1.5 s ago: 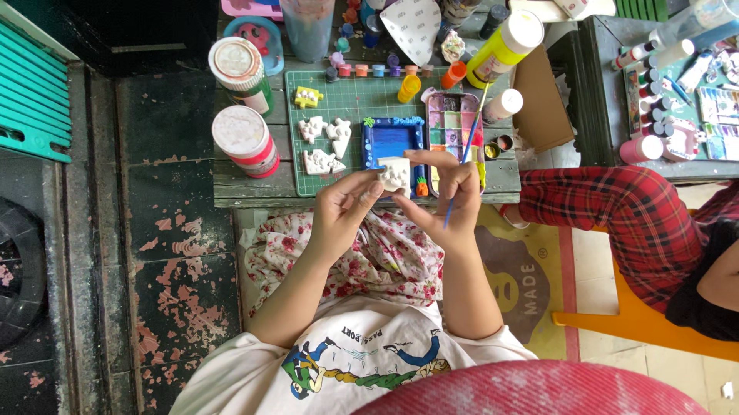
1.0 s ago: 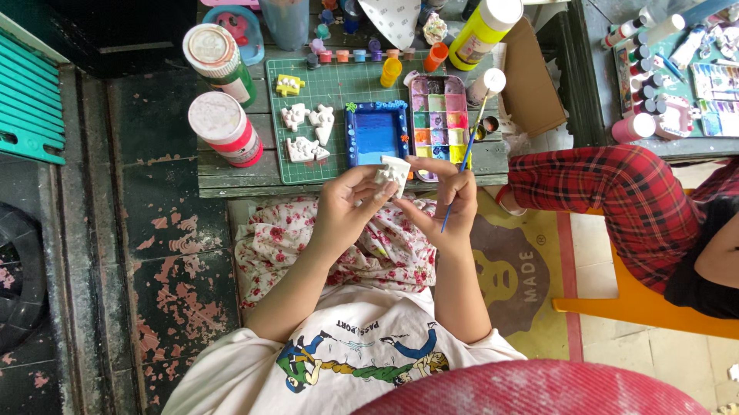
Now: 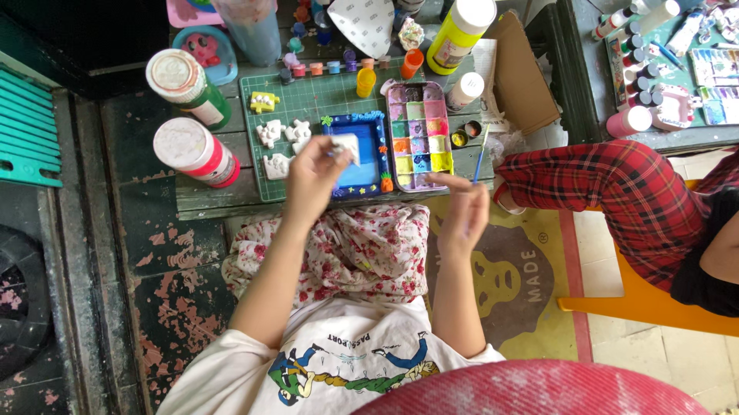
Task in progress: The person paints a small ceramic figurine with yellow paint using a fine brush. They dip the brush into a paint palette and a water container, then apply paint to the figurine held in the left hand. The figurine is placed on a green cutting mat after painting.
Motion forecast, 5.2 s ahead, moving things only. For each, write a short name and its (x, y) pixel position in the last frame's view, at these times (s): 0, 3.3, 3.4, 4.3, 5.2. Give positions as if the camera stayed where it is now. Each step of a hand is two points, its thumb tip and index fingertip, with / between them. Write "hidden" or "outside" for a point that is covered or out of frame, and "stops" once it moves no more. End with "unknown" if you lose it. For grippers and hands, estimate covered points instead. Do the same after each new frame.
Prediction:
small white ceramic figurine: (344, 146) (323, 99) stops
fine blue paintbrush: (478, 165) (533, 174) (504, 159) (374, 97) (394, 121)
red paint jar: hidden hidden outside (355, 172) (344, 214)
white jar lid with red paint inside: hidden hidden outside hidden (386, 183)
right hand: (463, 195)/(449, 192) (520, 211)/(518, 193) (501, 201)/(491, 189) (362, 141)/(382, 131) (395, 215)/(374, 152)

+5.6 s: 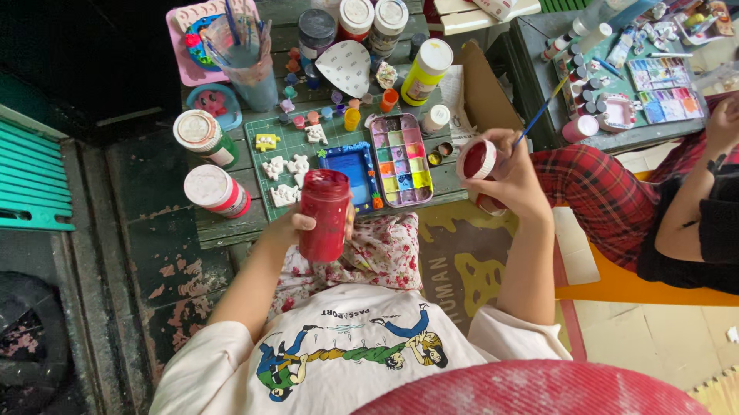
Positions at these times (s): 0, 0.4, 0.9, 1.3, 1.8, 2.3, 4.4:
fine blue paintbrush: (537, 115) (496, 173) (305, 36) (277, 20) (280, 18) (275, 18) (272, 20)
red paint jar: (324, 216) (252, 168) (223, 87) (259, 97) (278, 102) (285, 105) (288, 102)
white jar lid with red paint inside: (478, 160) (455, 180) (453, 181) (450, 182) stops
left hand: (314, 226)/(351, 202) (280, 187)/(262, 144) (258, 90)/(199, 64) (293, 106)/(239, 74) (308, 114)/(260, 76) (313, 123)/(271, 78) (315, 126)/(271, 72)
right hand: (463, 184)/(496, 150) (458, 196)/(480, 171) (325, 37)/(333, 33) (305, 20)/(299, 15) (298, 20)/(305, 15) (296, 15)/(293, 12) (292, 27)/(298, 19)

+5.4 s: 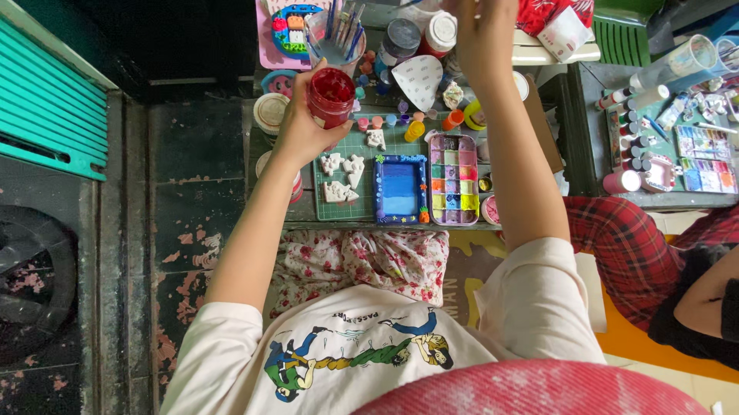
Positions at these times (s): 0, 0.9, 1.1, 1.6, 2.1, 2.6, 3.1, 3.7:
fine blue paintbrush: hidden hidden hidden (509, 160) (431, 170) (451, 174) (433, 184) (488, 175)
red paint jar: (330, 99) (306, 103) (306, 103) (349, 130) (394, 156) (397, 160) (403, 168) (351, 158)
left hand: (353, 127)/(324, 69) (330, 130)/(302, 71) (330, 129)/(302, 69) (364, 150)/(347, 100) (406, 163)/(402, 128) (410, 174)/(401, 131) (412, 179)/(407, 141) (366, 178)/(348, 133)
right hand: outside (438, 76)/(443, 75) (449, 70)/(452, 66) (545, 172)/(547, 171) (443, 182)/(448, 180) (474, 175)/(478, 181) (445, 186)/(451, 185) (506, 181)/(504, 183)

